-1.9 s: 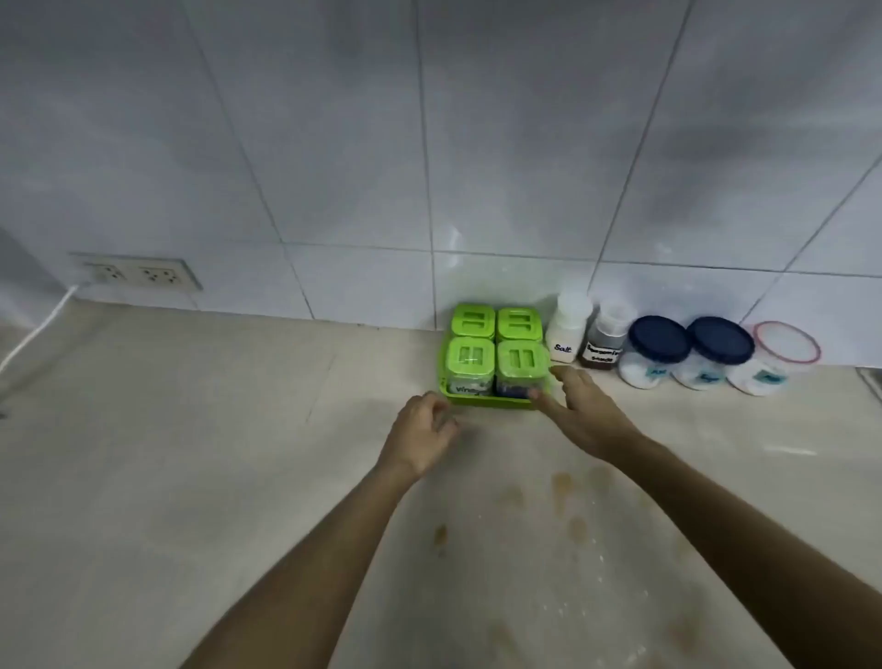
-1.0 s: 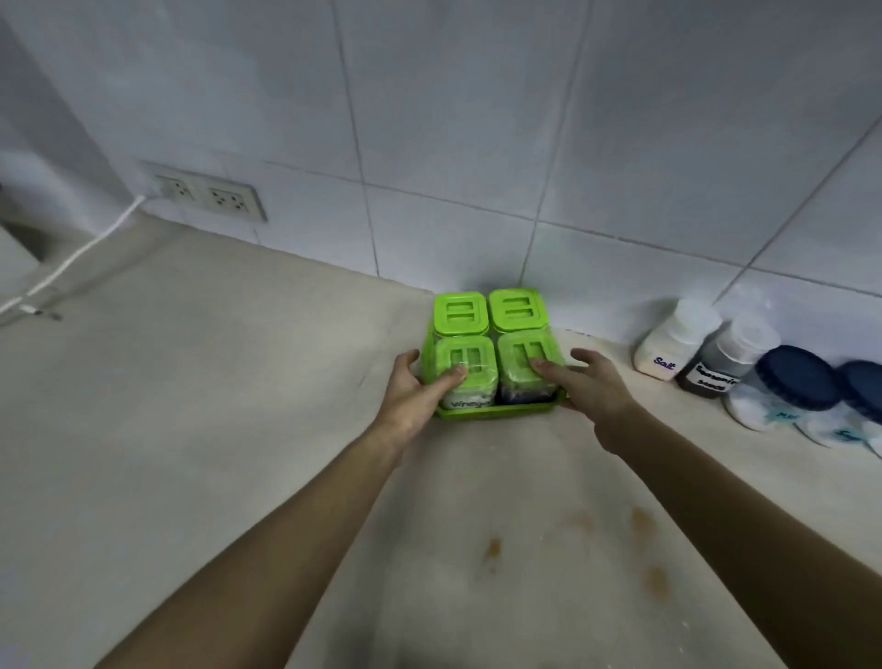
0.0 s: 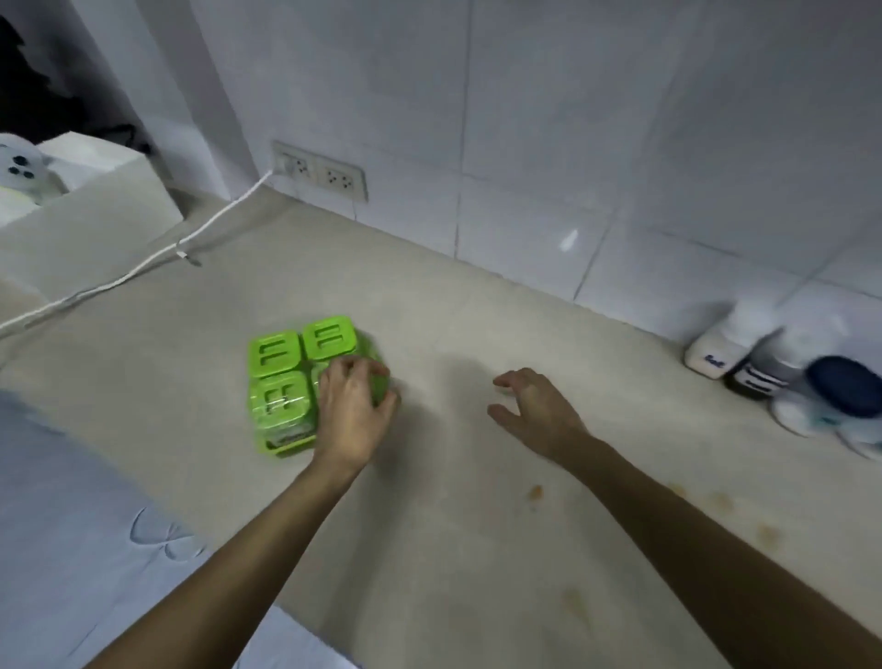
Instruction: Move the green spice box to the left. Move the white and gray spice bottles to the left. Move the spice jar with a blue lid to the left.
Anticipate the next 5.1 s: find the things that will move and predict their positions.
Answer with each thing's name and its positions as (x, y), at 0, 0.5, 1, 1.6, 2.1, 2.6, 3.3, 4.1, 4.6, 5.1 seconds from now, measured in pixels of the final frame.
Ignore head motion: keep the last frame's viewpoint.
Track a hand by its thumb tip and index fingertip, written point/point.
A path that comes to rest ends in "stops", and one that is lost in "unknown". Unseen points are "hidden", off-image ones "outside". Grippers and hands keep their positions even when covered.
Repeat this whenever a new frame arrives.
green spice box tray: (306, 382) (324, 382) stops
white salt bottle: (726, 341) (726, 341) (743, 352) (664, 355) (448, 320) (390, 322) stops
gray spice bottle: (774, 361) (774, 361) (781, 364) (734, 352) (531, 308) (436, 318) stops
spice jar with blue lid: (830, 395) (830, 395) (830, 395) (830, 395) (830, 395) (830, 395) (830, 395) (823, 406) (624, 388) (417, 376)
spice jar with blue lid: outside outside outside outside outside outside outside outside (735, 376) (485, 370)
left hand: (405, 394)/(401, 376) (753, 368)/(756, 331) (764, 344)/(784, 310) (678, 347)/(680, 313) (454, 310)/(456, 278) (394, 313)/(394, 277) (611, 349)/(596, 347) outside (666, 406)/(663, 354) (435, 389)/(432, 340)
right hand: (508, 407)/(514, 382) (856, 397)/(864, 369) (812, 364)/(819, 327) (749, 351)/(757, 314) (536, 296)/(543, 262) (429, 306)/(428, 271) (693, 428)/(699, 390) outside (744, 403)/(768, 345) (484, 392)/(494, 327)

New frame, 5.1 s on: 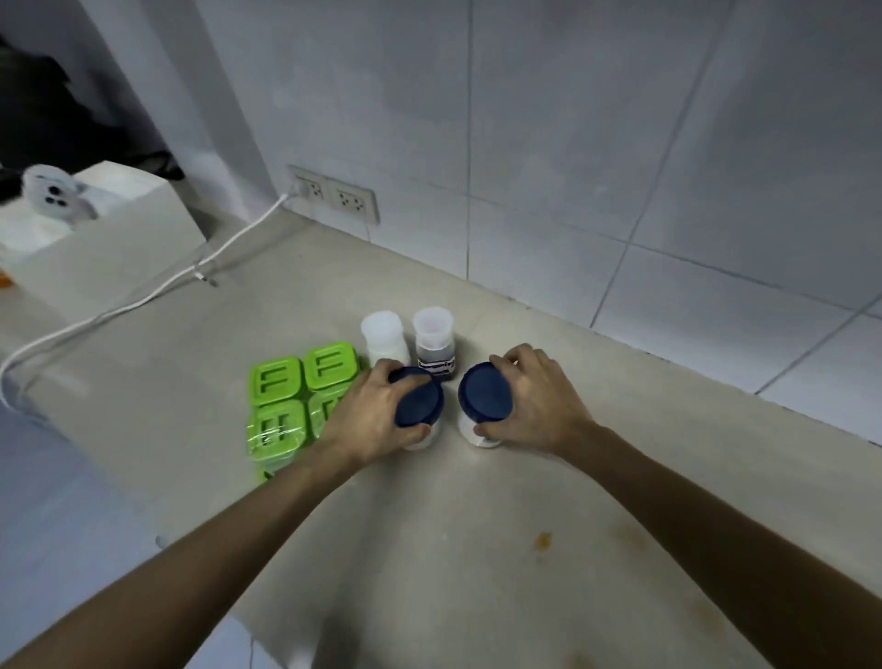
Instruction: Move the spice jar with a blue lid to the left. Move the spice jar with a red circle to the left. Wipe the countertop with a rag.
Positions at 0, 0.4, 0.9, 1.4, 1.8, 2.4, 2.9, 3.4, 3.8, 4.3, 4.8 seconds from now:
spice jar with red-rimmed lid: outside outside outside outside outside (529, 477) (441, 457) (428, 454) stops
left hand: (427, 426)/(427, 372) (425, 423)/(417, 394) (801, 586)/(786, 561) outside (871, 573)/(846, 535) (459, 556)/(458, 538) (394, 587)/(396, 561) outside outside outside outside
right hand: (478, 430)/(492, 360) (458, 408)/(488, 358) outside outside outside (521, 518)/(538, 460) (423, 504)/(450, 439) outside outside outside outside

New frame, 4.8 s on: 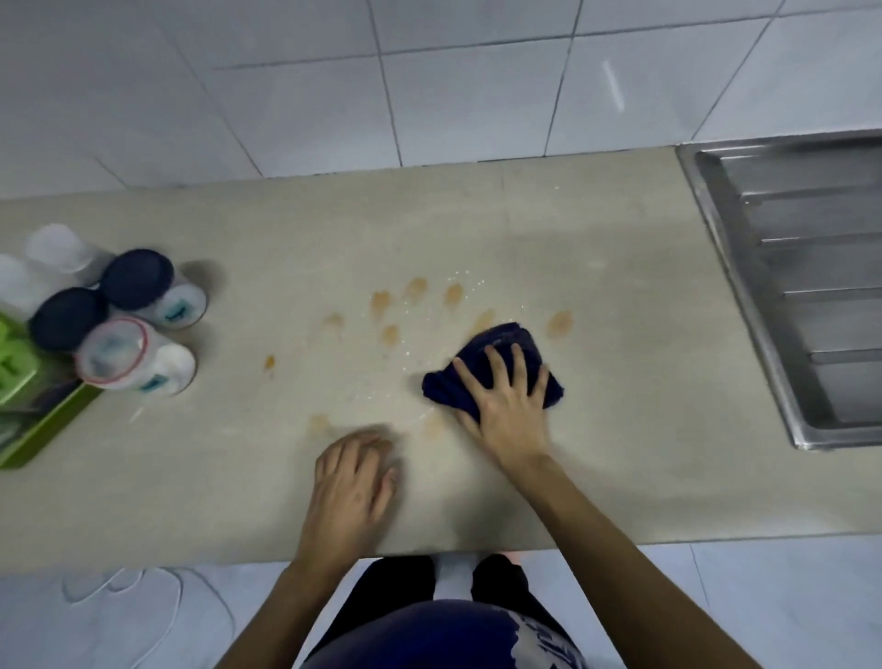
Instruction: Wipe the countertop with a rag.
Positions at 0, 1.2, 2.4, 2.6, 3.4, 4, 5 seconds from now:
dark blue rag: (492, 372) (319, 417) (468, 329) (467, 353) (451, 352) (395, 304) (351, 275)
left hand: (387, 469)/(386, 449) (213, 474)/(190, 434) (319, 436)/(309, 400) (336, 434)/(322, 398) (340, 434)/(317, 387) (344, 432)/(317, 392) (350, 435)/(315, 390)
right hand: (456, 406)/(465, 367) (281, 476)/(300, 410) (430, 356)/(454, 318) (428, 390)/(446, 349) (443, 403)/(431, 356) (389, 345)/(379, 310) (324, 305)/(328, 274)

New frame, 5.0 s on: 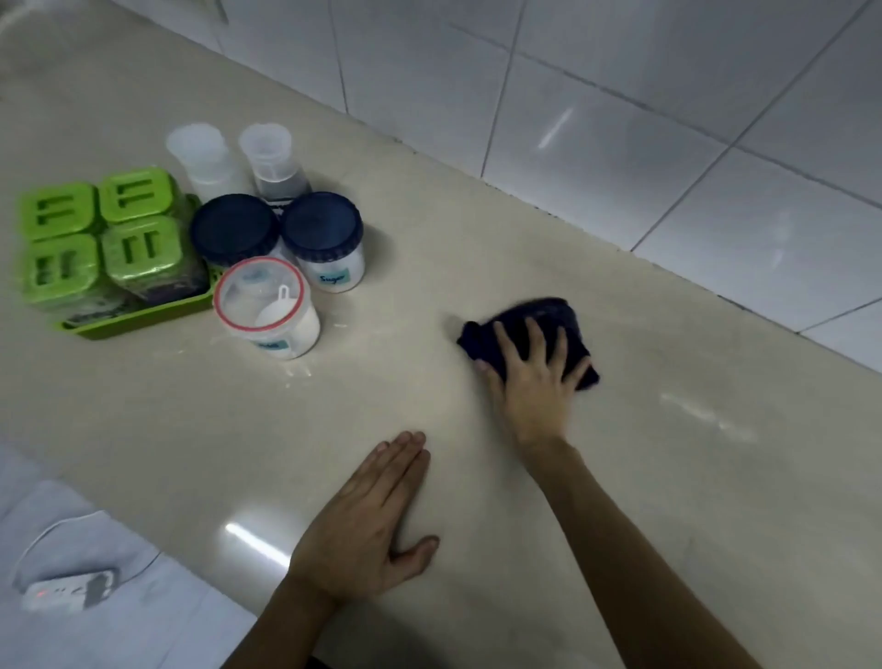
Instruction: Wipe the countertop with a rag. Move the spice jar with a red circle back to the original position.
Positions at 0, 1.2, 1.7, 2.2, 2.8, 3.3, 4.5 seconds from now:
dark blue rag: (531, 345) (536, 587) (518, 502) (537, 442) (568, 562) outside hidden
left hand: (438, 532)/(426, 450) (433, 533)/(422, 451) (434, 535)/(425, 448) (434, 533)/(426, 450) (468, 533)/(461, 470) (588, 614)/(580, 550) (250, 422)/(241, 387)
right hand: (481, 357)/(500, 323) (509, 658)/(506, 587) (484, 560)/(500, 495) (491, 471)/(520, 424) (541, 632)/(545, 562) outside (215, 345)/(267, 265)

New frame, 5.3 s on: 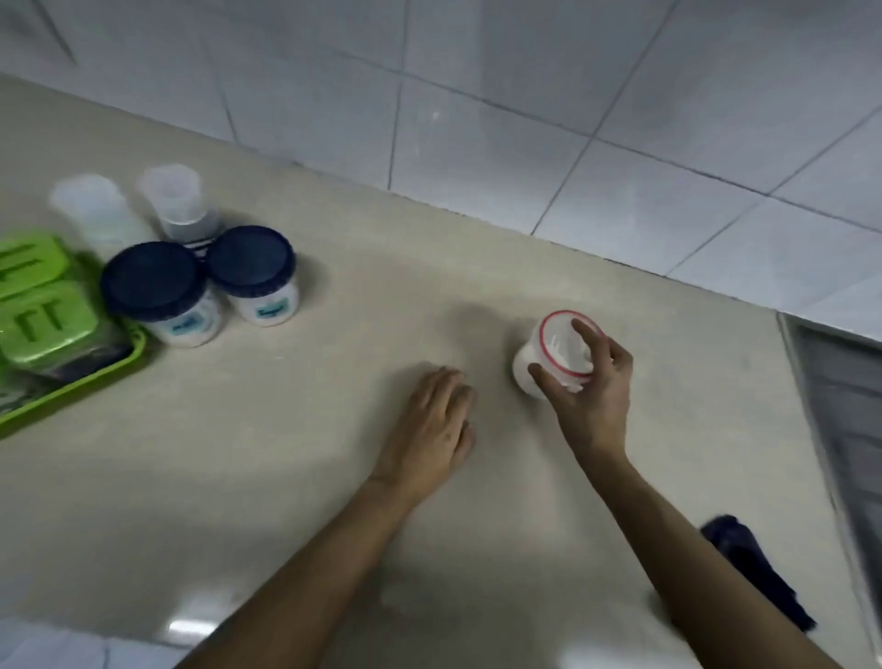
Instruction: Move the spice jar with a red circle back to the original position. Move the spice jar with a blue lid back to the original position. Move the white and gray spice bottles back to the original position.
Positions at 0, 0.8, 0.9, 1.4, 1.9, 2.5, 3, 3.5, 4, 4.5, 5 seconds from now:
white salt bottle: (99, 214) (99, 214) (99, 214) (99, 214) (99, 214) (99, 214) (99, 214) (99, 214) (99, 214) (99, 214) (140, 228)
gray spice bottle: (182, 206) (182, 206) (182, 206) (182, 206) (182, 206) (182, 206) (182, 206) (182, 206) (182, 206) (182, 206) (200, 217)
spice jar with blue lid: (163, 292) (163, 292) (163, 292) (163, 292) (155, 287) (377, 302) (555, 239) (591, 241) (578, 239) stops
spice jar with blue lid: (255, 274) (255, 274) (255, 274) (255, 274) (248, 273) (482, 279) (611, 246) (624, 257) (635, 258) stops
spice jar with red-rimmed lid: (557, 355) (673, 274) (673, 273) (687, 276) stops
left hand: (469, 422)/(465, 394) (523, 416)/(507, 375) (520, 416)/(505, 374) (423, 402)/(422, 368) (175, 308)/(112, 267) (401, 332)/(376, 272) (570, 260)/(557, 205) (603, 261)/(593, 207) (499, 265)/(490, 227) (123, 236)/(115, 185) (166, 222)/(156, 174)
right hand: (541, 370)/(583, 323) (664, 278)/(704, 249) (662, 277)/(703, 247) (479, 357)/(480, 336) (224, 310)/(235, 227) (465, 310)/(480, 236) (601, 262)/(632, 223) (622, 263)/(648, 230) (553, 284)/(561, 253) (261, 255)/(251, 193) (194, 213)/(182, 164)

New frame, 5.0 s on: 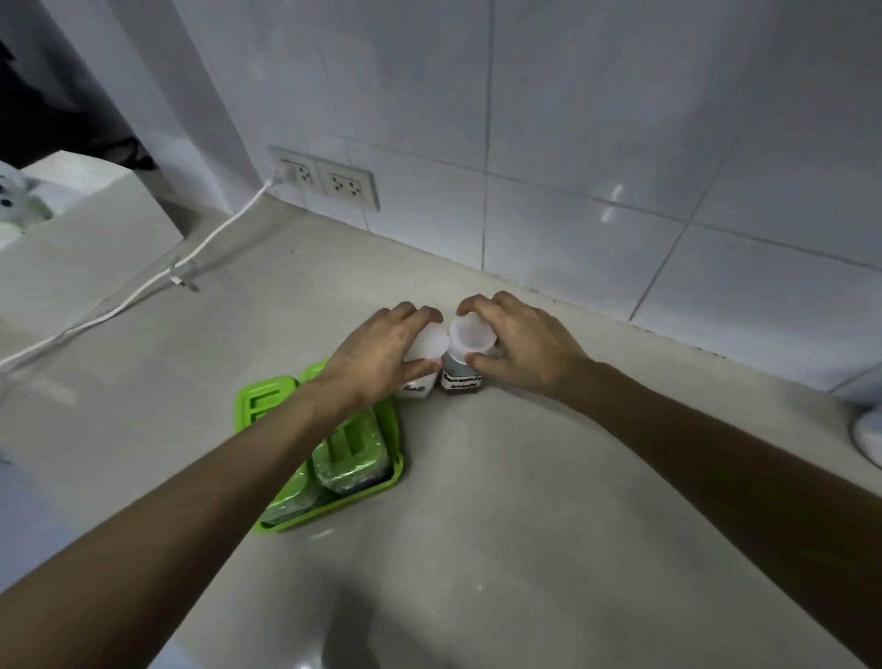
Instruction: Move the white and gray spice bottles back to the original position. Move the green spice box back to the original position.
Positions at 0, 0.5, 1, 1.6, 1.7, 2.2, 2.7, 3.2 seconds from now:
green spice box tray: (324, 452) (324, 452) (324, 452) (324, 452) (324, 452) (322, 432) (460, 429) (640, 393)
white salt bottle: (422, 363) (680, 388) (802, 374) (795, 367) stops
gray spice bottle: (467, 353) (792, 390) (860, 395) (872, 395) stops
left hand: (445, 361)/(443, 316) (713, 381)/(721, 336) (838, 362)/(853, 318) (664, 514)/(657, 479) (570, 566)/(564, 529) (253, 508)/(228, 484) (410, 469)/(381, 432) (605, 399)/(578, 372)
right hand: (473, 358)/(468, 311) (813, 391)/(824, 344) outside (694, 514)/(686, 493) (607, 524)/(601, 507) (360, 437)/(388, 429) (509, 467)/(522, 464) (704, 428)/(688, 459)

